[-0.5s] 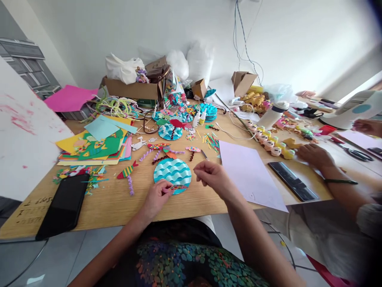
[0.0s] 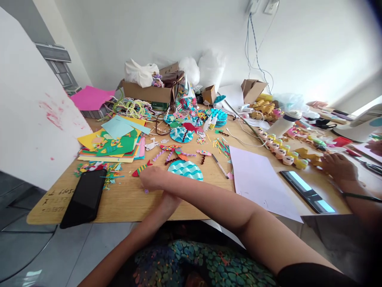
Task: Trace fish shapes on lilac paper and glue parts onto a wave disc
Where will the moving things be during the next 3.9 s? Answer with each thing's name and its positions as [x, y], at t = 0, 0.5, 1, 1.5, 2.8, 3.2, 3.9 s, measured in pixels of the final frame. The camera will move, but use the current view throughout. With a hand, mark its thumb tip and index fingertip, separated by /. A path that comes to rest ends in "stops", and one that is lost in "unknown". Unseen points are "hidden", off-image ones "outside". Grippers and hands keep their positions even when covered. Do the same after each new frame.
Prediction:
striped paper fish with purple spiral stem: [141, 170] [135, 159] [191, 154] [204, 176] [198, 175] stops
right hand: [144, 186]/[143, 182] [156, 167]/[155, 169] [199, 171]/[198, 172] [194, 187]/[198, 190] stops

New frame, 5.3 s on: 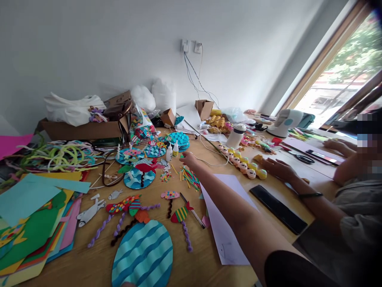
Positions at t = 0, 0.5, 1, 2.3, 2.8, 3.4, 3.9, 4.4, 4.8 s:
pink spotted paper fish with white spiral stem: hidden hidden outside outside outside outside outside [74, 286] outside
white glue bottle with yellow label: [176, 149] [176, 149] [194, 170] outside outside outside outside outside outside
right hand: [179, 157]/[180, 156] [173, 151]/[175, 150] [188, 182]/[189, 174] outside/[176, 269] outside/[155, 281] outside outside outside/[147, 285] outside

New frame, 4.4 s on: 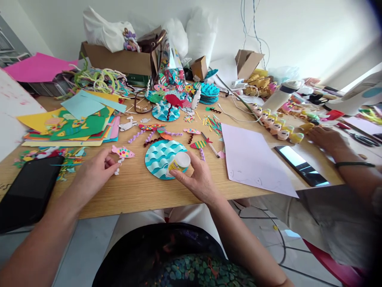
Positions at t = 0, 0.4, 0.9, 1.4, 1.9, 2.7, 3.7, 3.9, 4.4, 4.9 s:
white glue bottle with yellow label: [179, 163] [179, 164] [182, 165] [181, 166] [175, 167] [176, 167] [168, 166] [177, 164] [176, 166] [171, 166]
left hand: [121, 164]/[116, 153] [146, 184]/[159, 179] [155, 188]/[164, 180] stops
right hand: [169, 171]/[173, 160] [169, 172]/[173, 161] [173, 173]/[178, 164] [171, 174]/[176, 165] [164, 174]/[173, 170] [166, 175]/[173, 166] [160, 172]/[168, 169] [169, 172]/[174, 163] [167, 174]/[172, 165] [162, 175]/[169, 167]

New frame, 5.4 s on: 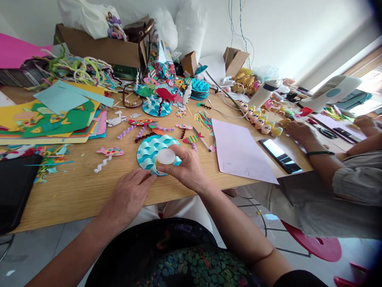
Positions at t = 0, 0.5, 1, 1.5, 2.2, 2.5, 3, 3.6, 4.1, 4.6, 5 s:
white glue bottle with yellow label: [165, 159] [170, 156] [160, 161] [163, 163] [169, 160] [163, 162] [164, 164] [165, 162] [157, 161] [179, 160] [177, 160]
right hand: [155, 168]/[164, 163] [159, 167]/[167, 159] [151, 173]/[160, 166] [154, 170]/[165, 166] [158, 172]/[165, 161] [154, 171]/[163, 166] [155, 174]/[163, 167] [156, 175]/[162, 162] [149, 170]/[159, 166] [174, 168]/[175, 154] [170, 170]/[172, 157]

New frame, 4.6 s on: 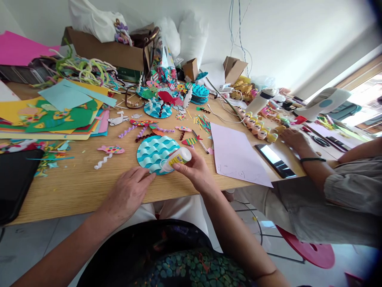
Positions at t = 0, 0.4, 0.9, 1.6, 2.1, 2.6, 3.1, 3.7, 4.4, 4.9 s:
white glue bottle with yellow label: [178, 159] [176, 159] [174, 160] [169, 158] [167, 157] [171, 159] [182, 184] [181, 185] [177, 186] [179, 188]
right hand: [173, 166]/[174, 154] [169, 168]/[171, 156] [164, 172]/[168, 160] [160, 171]/[162, 160] [161, 168]/[162, 152] [159, 169]/[166, 156] [179, 191]/[177, 182] [179, 197]/[176, 184] [178, 200]/[169, 193] [181, 195]/[171, 182]

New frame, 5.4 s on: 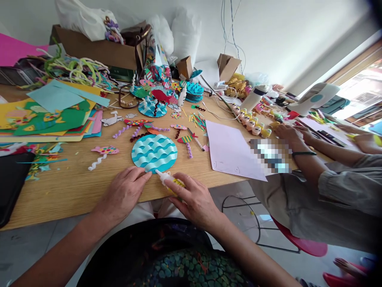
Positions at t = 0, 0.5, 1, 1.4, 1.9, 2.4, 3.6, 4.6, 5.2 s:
white glue bottle with yellow label: [173, 184] [174, 186] [174, 185] [177, 185] [173, 183] [177, 166] [163, 154] [160, 155] [164, 153]
right hand: [171, 197]/[165, 182] [174, 192]/[165, 180] [175, 193]/[168, 176] [174, 191]/[169, 179] [173, 195]/[165, 184] [170, 173]/[175, 161] [152, 163]/[160, 159] stops

